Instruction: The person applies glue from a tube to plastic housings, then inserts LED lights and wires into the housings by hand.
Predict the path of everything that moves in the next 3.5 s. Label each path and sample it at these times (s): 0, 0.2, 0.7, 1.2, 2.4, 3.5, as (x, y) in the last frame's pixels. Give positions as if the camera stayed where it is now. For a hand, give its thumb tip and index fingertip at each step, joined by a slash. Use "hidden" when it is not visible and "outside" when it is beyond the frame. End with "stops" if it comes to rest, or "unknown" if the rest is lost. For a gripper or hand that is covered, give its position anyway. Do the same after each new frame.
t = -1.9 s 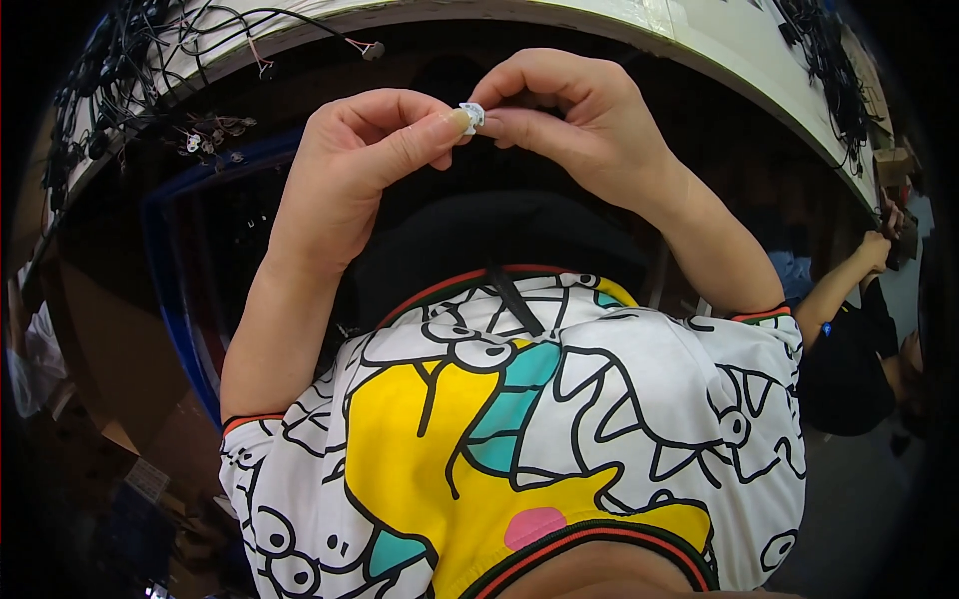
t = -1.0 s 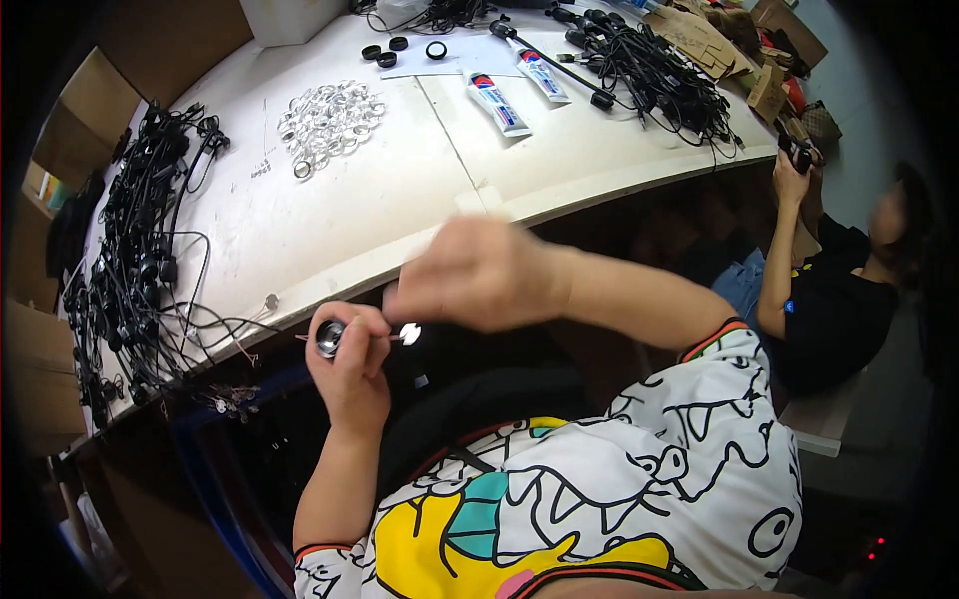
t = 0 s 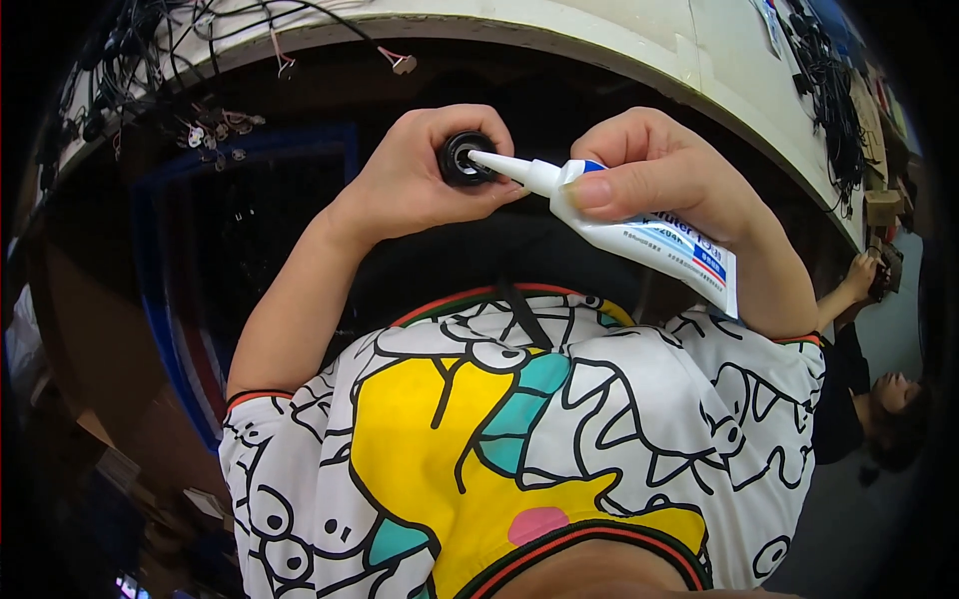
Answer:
black gooseneck lamp housing with wired LED: (466, 159) (467, 165) (473, 172) (471, 162) (555, 102) (424, 9)
white glue tube: (644, 228) (635, 235) (627, 239) (628, 239) (706, 0) (748, 14)
left hand: (513, 198)/(503, 173) (508, 204)/(504, 181) (506, 217)/(505, 185) (496, 203)/(500, 175) (571, 150)/(586, 67) outside
right hand: (578, 208)/(569, 220) (574, 202)/(565, 220) (564, 207)/(554, 223) (549, 198)/(541, 203) outside (456, 197)/(425, 166)

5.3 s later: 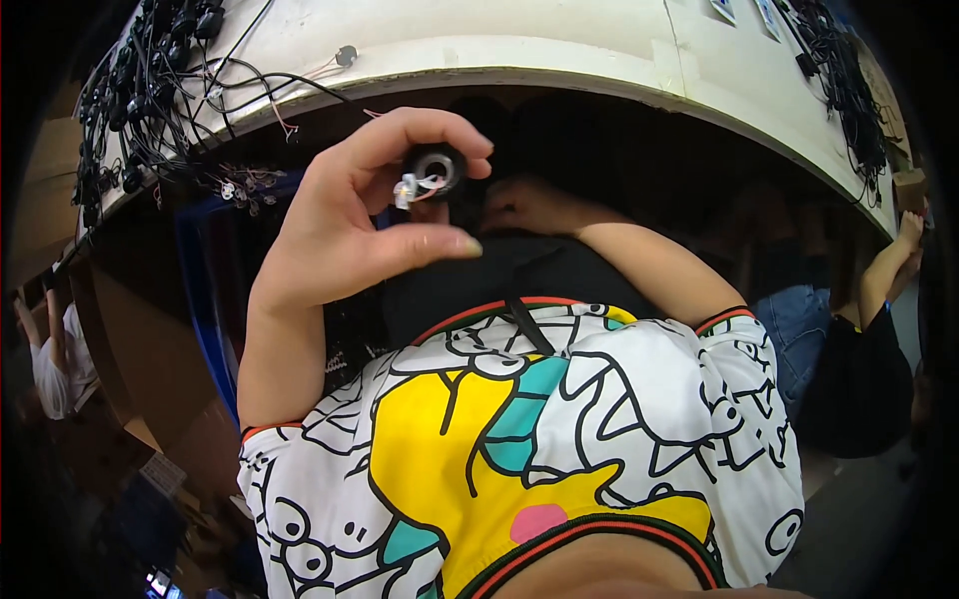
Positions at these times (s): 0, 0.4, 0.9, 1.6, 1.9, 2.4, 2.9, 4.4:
black gooseneck lamp housing with wired LED: (436, 171) (456, 182) (478, 195) (442, 181) (435, 198) (447, 136) (383, 87) (482, 90)
clear round lens: hidden hidden hidden hidden hidden hidden outside (486, 77)
left hand: (469, 245)/(476, 138) (462, 195)/(490, 159) (492, 243)/(513, 167) (424, 187)/(461, 159) (426, 203)/(454, 188) (461, 170)/(469, 108) (395, 114)/(413, 57) (504, 115)/(493, 104)
right hand: (488, 232)/(484, 230) (492, 228)/(490, 224) (487, 219)/(483, 216) (498, 220)/(492, 209) (500, 219)/(494, 212) (523, 216)/(506, 183) outside (520, 94)/(478, 54)

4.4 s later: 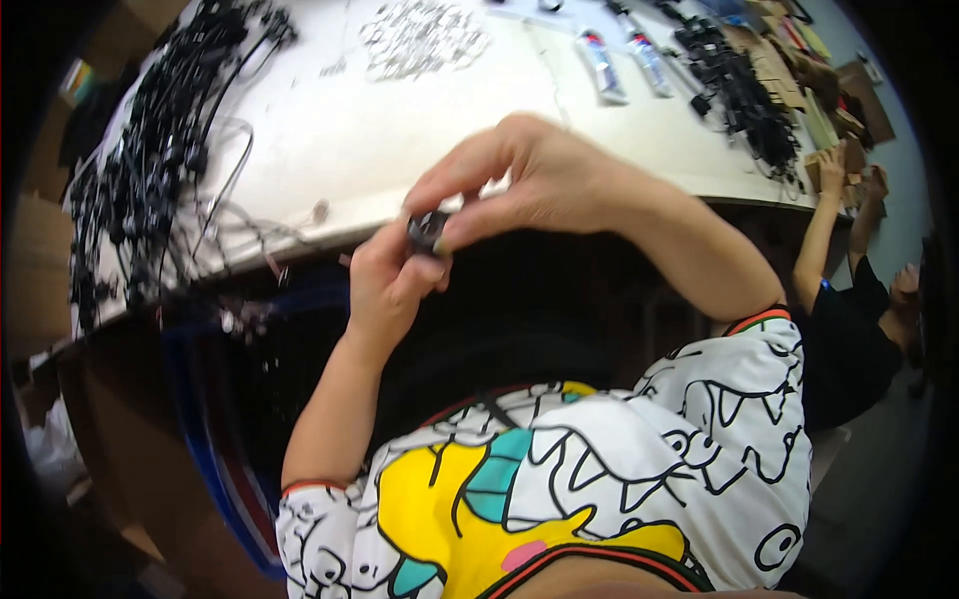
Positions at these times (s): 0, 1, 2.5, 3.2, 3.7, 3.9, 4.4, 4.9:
black gooseneck lamp housing with wired LED: (429, 234) (390, 262) (504, 284) (503, 285) (334, 219) (313, 219) (389, 237) (384, 282)
clear round lens: (430, 226) (391, 262) hidden hidden hidden hidden hidden hidden
black ring cap: (550, 4) (503, 105) (504, 292) (527, 312) (322, 221) (299, 223) (389, 238) (393, 278)
left hand: (446, 256)/(438, 240) (406, 283)/(414, 247) (506, 305)/(502, 270) (510, 308)/(499, 274) (347, 241)/(376, 213) (318, 238)/(349, 212) (415, 252)/(411, 234) (421, 293)/(417, 264)
right hand: (455, 237)/(422, 209) (491, 141)/(473, 106) (537, 306)/(517, 246) (532, 296)/(541, 257) (470, 258)/(448, 250) (466, 329)/(462, 345) (468, 282)/(457, 258) (481, 306)/(470, 296)

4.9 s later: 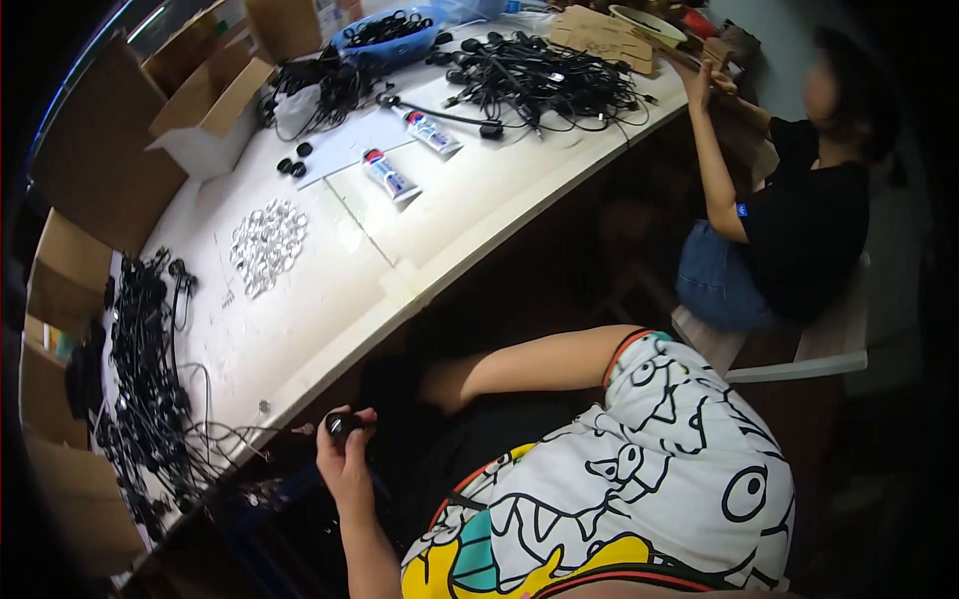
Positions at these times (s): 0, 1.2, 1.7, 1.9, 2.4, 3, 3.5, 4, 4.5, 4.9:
black gooseneck lamp housing with wired LED: (343, 428) (547, 63) (554, 48) (559, 42) (562, 40) hidden hidden hidden hidden hidden
black gooseneck lamp housing with wired LED: hidden hidden hidden (115, 374) (117, 363) (101, 353) (117, 444) (243, 365) (234, 457) (211, 483)
left hand: (356, 428)/(346, 409) (174, 417)/(169, 397) (118, 383)/(112, 376) (115, 368)/(104, 367) (118, 356)/(109, 358) (92, 338)/(101, 340) (83, 434)/(108, 416) (225, 494)/(249, 457) (205, 535)/(185, 468) (183, 554)/(165, 501)
right hand: (439, 405)/(428, 401) (559, 63)/(559, 55) (557, 52)/(575, 51) (555, 34)/(585, 37) (565, 35)/(583, 36) (538, 43)/(534, 29) (274, 261)/(200, 233) (392, 406)/(415, 398) (427, 415)/(412, 409) (438, 400)/(430, 395)

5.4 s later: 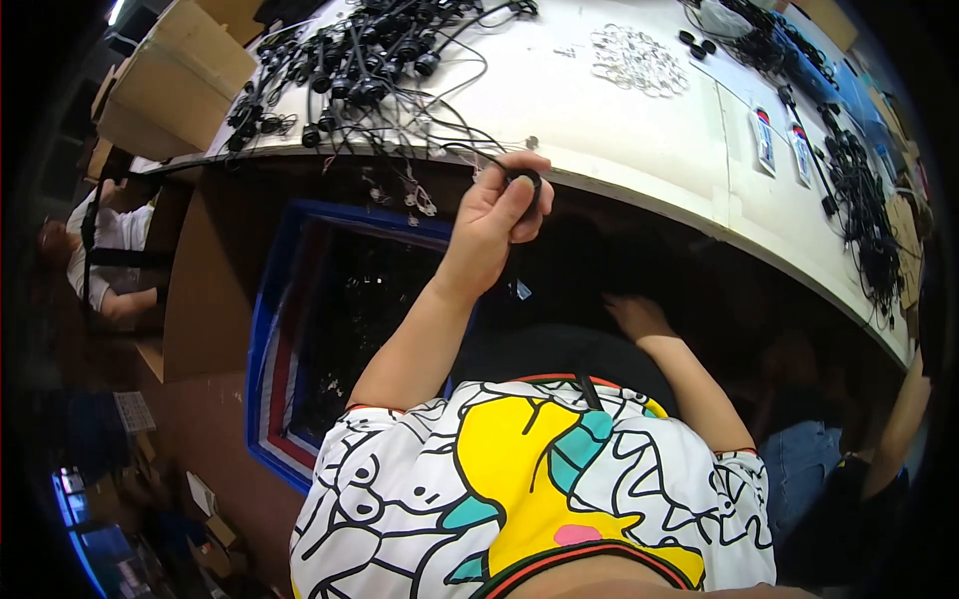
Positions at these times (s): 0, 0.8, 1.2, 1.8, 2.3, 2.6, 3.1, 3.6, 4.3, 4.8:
black gooseneck lamp housing with wired LED: (520, 186) (568, 127) (538, 139) (623, 267) (593, 259) (604, 272) (643, 305) (649, 306) (656, 300) (619, 271)
left hand: (519, 174)/(537, 156) (552, 123)/(585, 93) (561, 129)/(593, 100) (630, 283)/(639, 253) (597, 233)/(591, 230) (594, 250)/(596, 251) (597, 269)/(611, 229) (604, 262)/(610, 252) (611, 261)/(613, 267) (613, 262)/(609, 267)
right hand: (609, 309)/(606, 296) (598, 300)/(594, 269) (605, 312)/(596, 305) (632, 266)/(629, 254) (596, 275)/(605, 269) (623, 281)/(624, 273) (630, 282)/(621, 285) (638, 270)/(628, 275) (633, 271)/(624, 280) (634, 270)/(625, 269)

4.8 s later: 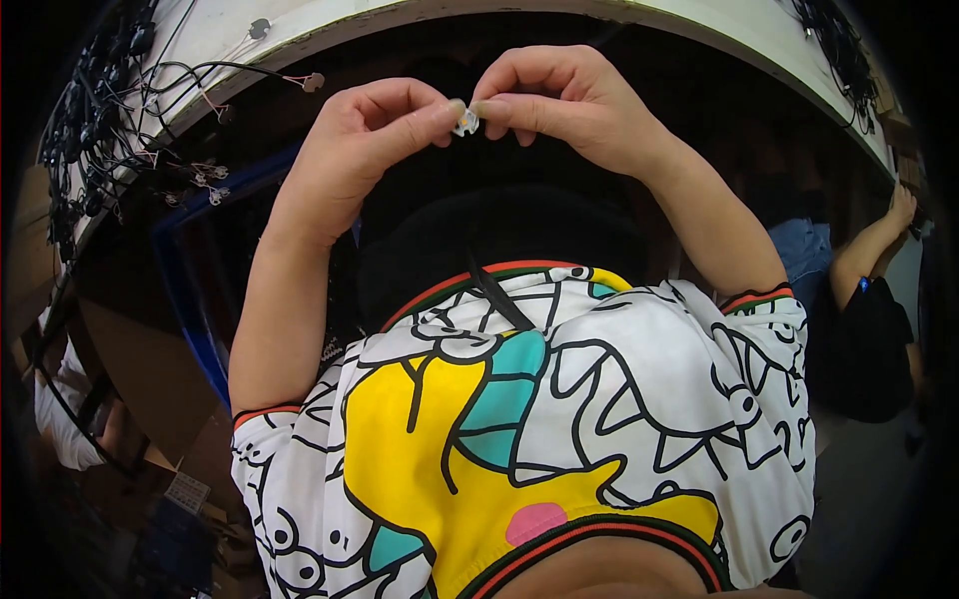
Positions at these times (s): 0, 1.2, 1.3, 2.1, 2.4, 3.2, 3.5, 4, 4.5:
white glue tube: hidden hidden hidden hidden outside (510, 143) (486, 148) (460, 181) (573, 99)
black gooseneck lamp housing with wired LED: (470, 120) (463, 104) (456, 90) (371, 67) (385, 115) (390, 133) (392, 134) (401, 135) (405, 98)
left hand: (453, 113)/(456, 119) (436, 93)/(446, 103) (434, 84)/(445, 95) (426, 62)/(412, 62) (447, 127)/(415, 117) (436, 149)/(421, 131) (437, 153)/(423, 136) (440, 151)/(431, 134) (473, 116)/(447, 96)
right hand: (493, 110)/(482, 112) (473, 108)/(468, 97) (474, 104)/(468, 94) outside outside (476, 110)/(483, 136) (462, 117)/(468, 144) (442, 144)/(456, 155) (527, 61)/(522, 102)

